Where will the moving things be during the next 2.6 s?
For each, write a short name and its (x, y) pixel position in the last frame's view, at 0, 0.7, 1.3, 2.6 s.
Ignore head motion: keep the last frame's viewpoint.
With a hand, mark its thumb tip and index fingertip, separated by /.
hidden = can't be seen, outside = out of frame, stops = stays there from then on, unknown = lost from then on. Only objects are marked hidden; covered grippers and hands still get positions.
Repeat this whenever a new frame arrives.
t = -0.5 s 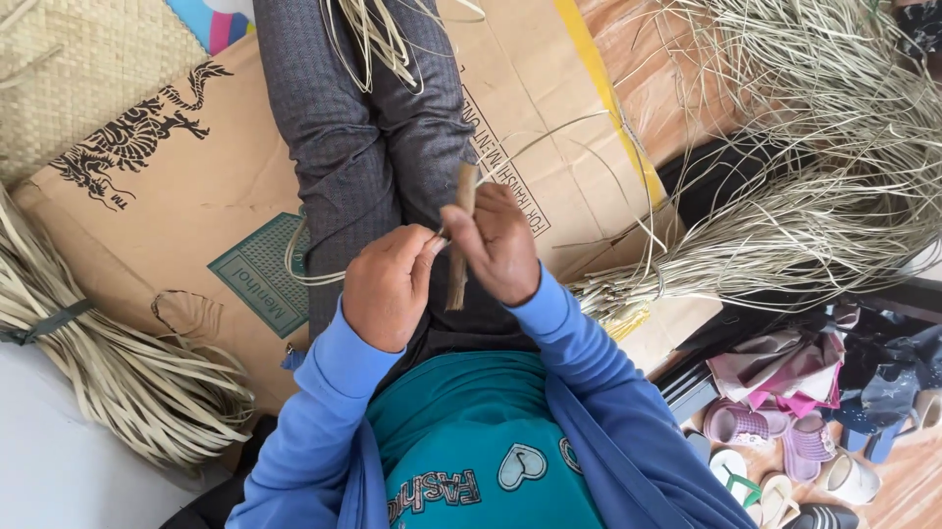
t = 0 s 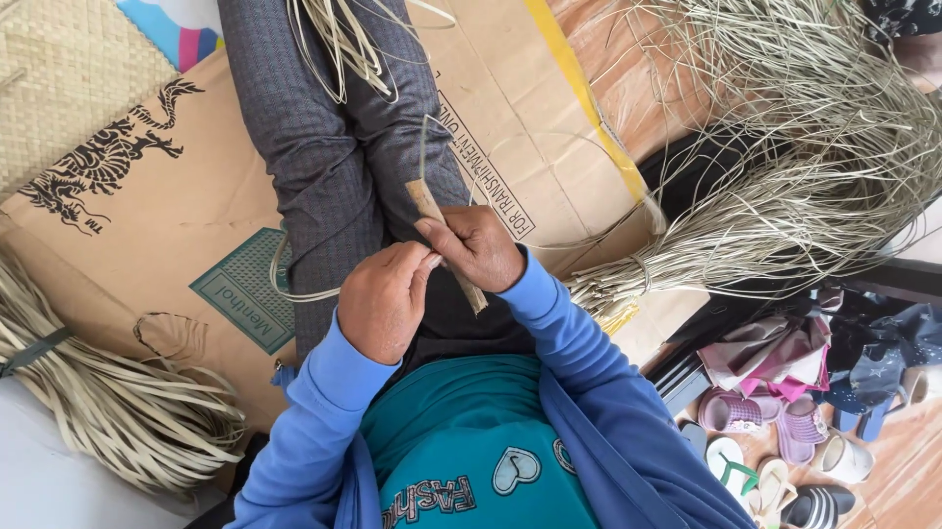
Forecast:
short flat wooden stick: (446, 245) (501, 180) (461, 248) (495, 214)
single pale reed strip: (437, 259) (378, 331) (430, 263) (437, 240)
left hand: (439, 253)/(427, 268) (360, 338)/(374, 340) (426, 264)/(419, 273) (430, 240)/(424, 251)
right hand: (424, 224)/(448, 258) (485, 156)/(508, 187) (453, 213)/(445, 243) (500, 184)/(471, 197)

